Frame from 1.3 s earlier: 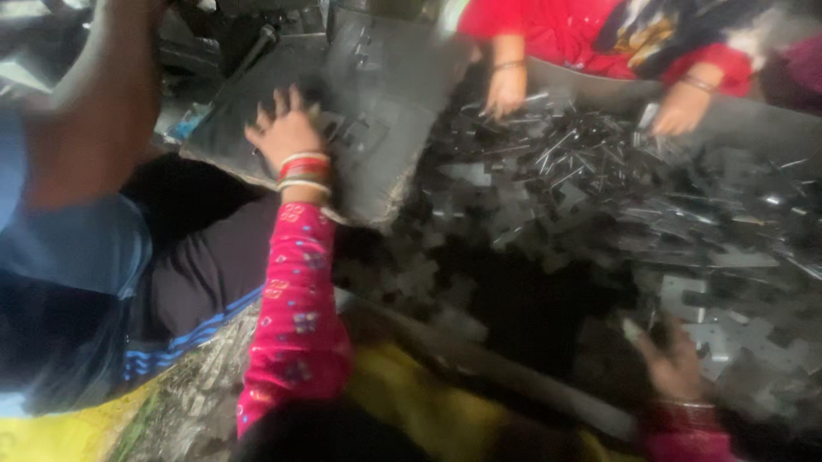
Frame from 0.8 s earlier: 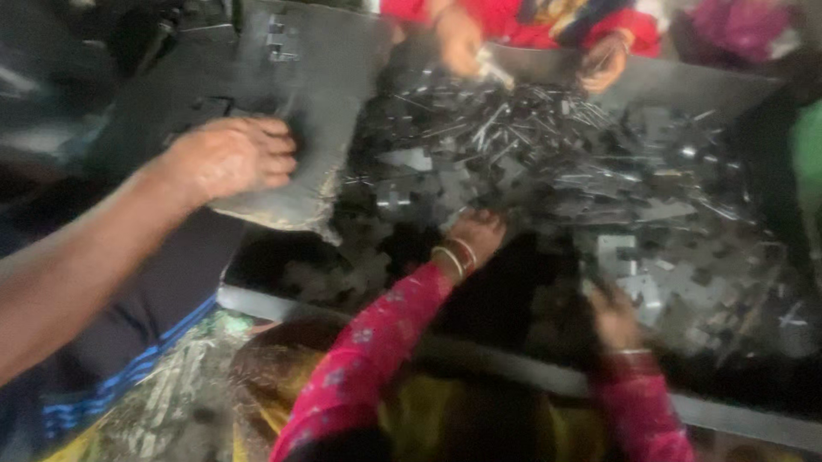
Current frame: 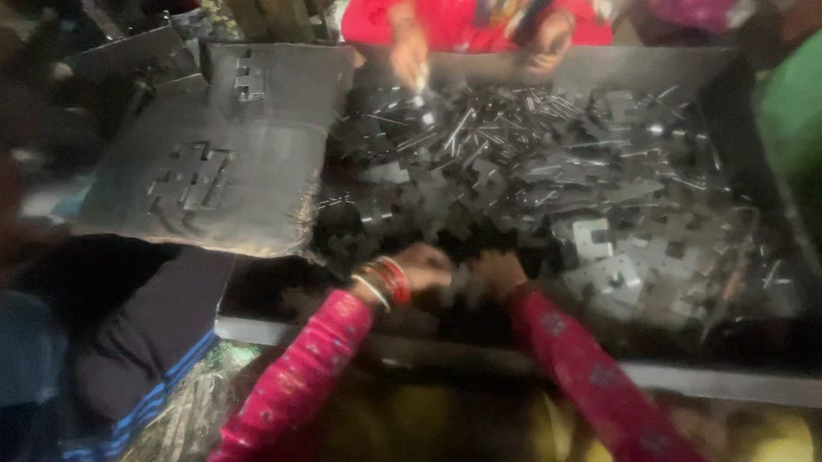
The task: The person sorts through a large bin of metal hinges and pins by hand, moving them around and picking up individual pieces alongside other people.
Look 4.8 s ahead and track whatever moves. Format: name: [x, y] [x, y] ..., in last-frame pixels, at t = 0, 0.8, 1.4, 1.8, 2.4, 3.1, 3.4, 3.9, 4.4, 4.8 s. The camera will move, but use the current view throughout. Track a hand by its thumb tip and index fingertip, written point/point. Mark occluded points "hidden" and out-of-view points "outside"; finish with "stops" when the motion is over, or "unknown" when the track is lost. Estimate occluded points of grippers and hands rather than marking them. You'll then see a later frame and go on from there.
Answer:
steel hinge: [462, 280] [526, 277] [530, 253] [452, 205] [305, 146] [207, 165] stops
steel hinge: hidden hidden hidden hidden hidden hidden hidden [459, 205] [467, 215] [220, 156]
left hand: [446, 273]/[452, 263] [456, 251]/[484, 250] [521, 298]/[513, 253] [430, 201]/[430, 185] [323, 162]/[304, 139] [395, 255]/[389, 255] [392, 218]/[392, 216] [446, 214]/[452, 193] [448, 231]/[450, 216] [209, 153]/[199, 136]
right hand: [481, 277]/[478, 272] [545, 256]/[520, 251] [560, 252]/[515, 244] [557, 254]/[583, 249] [561, 252]/[589, 241] [487, 259]/[494, 249] [455, 267]/[457, 261] [570, 233]/[555, 232] [548, 265]/[571, 265] [590, 268]/[613, 258]

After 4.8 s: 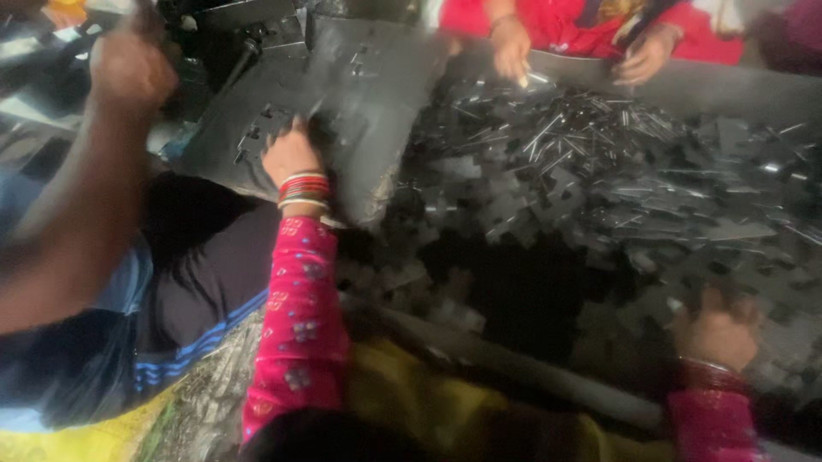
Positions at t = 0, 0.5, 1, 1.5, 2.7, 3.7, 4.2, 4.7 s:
steel hinge: [319, 133] [343, 145] stops
steel hinge: hidden hidden hidden hidden [526, 246] [351, 113] [361, 112] [370, 112]
left hand: [310, 129]/[304, 114] [498, 271]/[491, 270] [479, 310]/[478, 300] [487, 267]/[485, 268] [536, 229]/[527, 221] [340, 113]/[339, 91] [397, 99]/[386, 71] [418, 161]/[422, 151]
right hand: [676, 309]/[708, 302] [697, 309]/[697, 298] [589, 292]/[594, 296] [540, 323]/[541, 318] [600, 279]/[582, 274] [699, 321]/[741, 321] [699, 328]/[747, 325] [677, 304]/[734, 312]

